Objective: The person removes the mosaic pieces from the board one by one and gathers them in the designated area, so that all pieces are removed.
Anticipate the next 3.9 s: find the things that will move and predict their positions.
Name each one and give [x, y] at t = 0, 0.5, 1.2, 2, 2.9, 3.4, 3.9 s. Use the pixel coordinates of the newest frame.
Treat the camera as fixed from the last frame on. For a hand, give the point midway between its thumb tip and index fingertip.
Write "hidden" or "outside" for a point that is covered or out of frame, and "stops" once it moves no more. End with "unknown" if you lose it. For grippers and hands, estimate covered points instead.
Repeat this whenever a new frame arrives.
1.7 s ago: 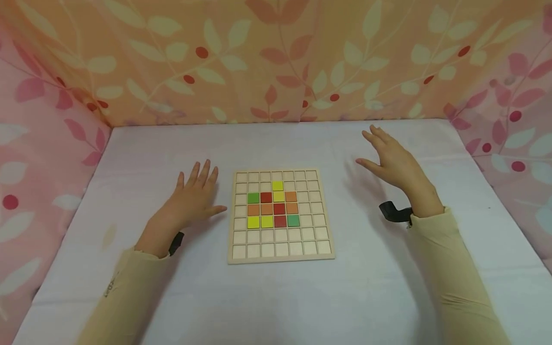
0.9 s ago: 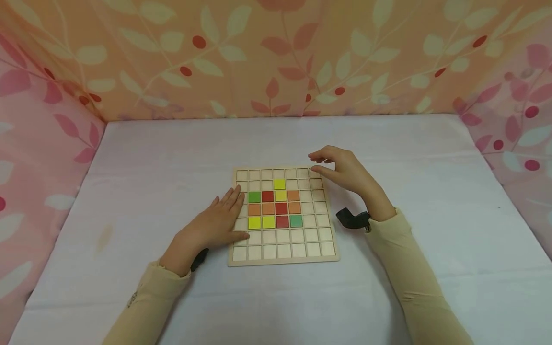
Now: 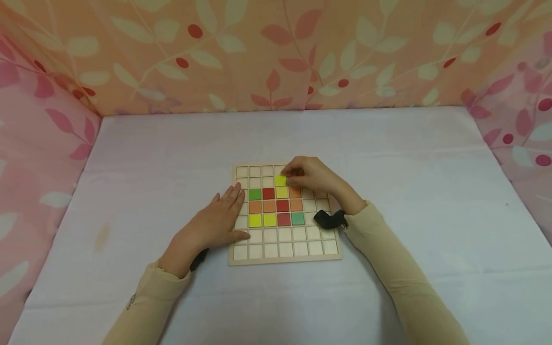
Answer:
yellow square mosaic tile: [281, 181] [281, 181] [281, 181] [281, 181] [302, 175] [322, 171] [333, 172]
right hand: [283, 179] [282, 180] [282, 177] [284, 176] [305, 169] [325, 166] [335, 166]

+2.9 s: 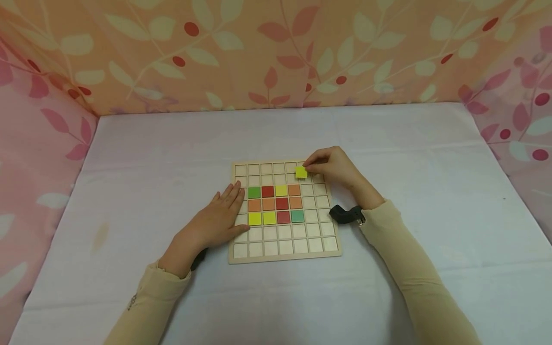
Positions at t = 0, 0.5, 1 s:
yellow square mosaic tile: [301, 172] [321, 169] [331, 169]
right hand: [303, 167] [324, 164] [334, 164]

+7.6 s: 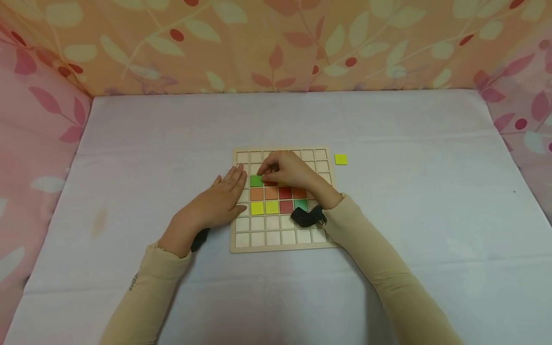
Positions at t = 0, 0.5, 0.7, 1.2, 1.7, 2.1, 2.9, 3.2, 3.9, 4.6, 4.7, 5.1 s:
green square mosaic tile: [256, 181] [256, 181] [256, 182] [256, 182] [256, 182] [263, 181] [290, 178] [297, 178] [312, 179] [324, 179] [325, 179] [331, 180]
right hand: [259, 177] [259, 178] [258, 178] [257, 179] [257, 178] [264, 175] [292, 172] [300, 172] [316, 174] [328, 174] [329, 175] [335, 175]

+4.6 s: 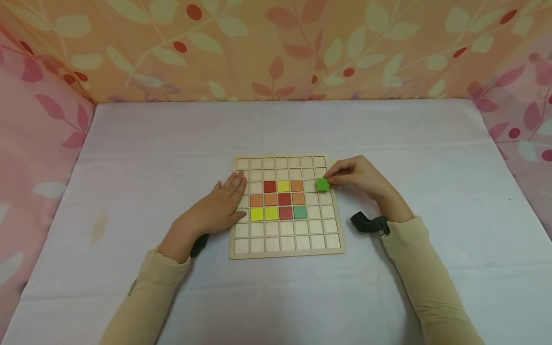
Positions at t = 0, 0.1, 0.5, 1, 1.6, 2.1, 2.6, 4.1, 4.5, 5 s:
green square mosaic tile: [323, 185] [324, 185] [330, 185] [338, 185] stops
right hand: [327, 180] [328, 181] [334, 181] [342, 180] [343, 180] [343, 179] [344, 179] [321, 175] [302, 176] [283, 178]

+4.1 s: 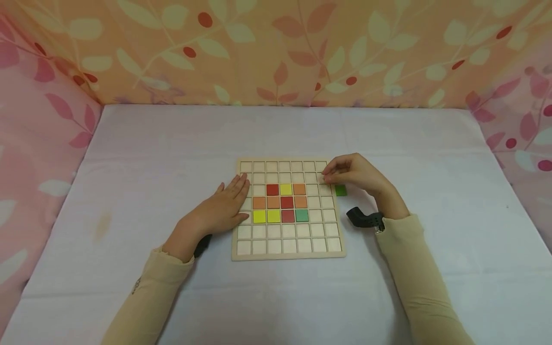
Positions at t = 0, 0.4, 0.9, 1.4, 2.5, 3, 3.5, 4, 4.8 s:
right hand: [324, 178] [304, 179] [286, 181] [277, 183] [275, 186] [274, 187] [274, 187] [274, 185] [277, 184]

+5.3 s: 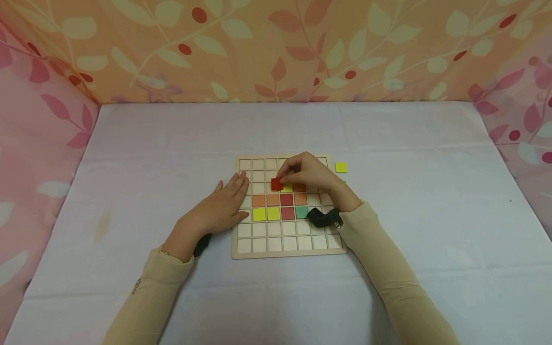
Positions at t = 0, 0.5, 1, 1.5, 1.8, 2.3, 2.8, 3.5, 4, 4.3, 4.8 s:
red square mosaic tile: [277, 184] [280, 184] [285, 184] [292, 184] [297, 184] [309, 184] [320, 183] [332, 178] [337, 177] [340, 176] [344, 176]
right hand: [278, 181] [281, 180] [285, 180] [293, 180] [299, 181] [311, 180] [323, 179] [335, 175] [339, 173] [343, 172] [347, 173]

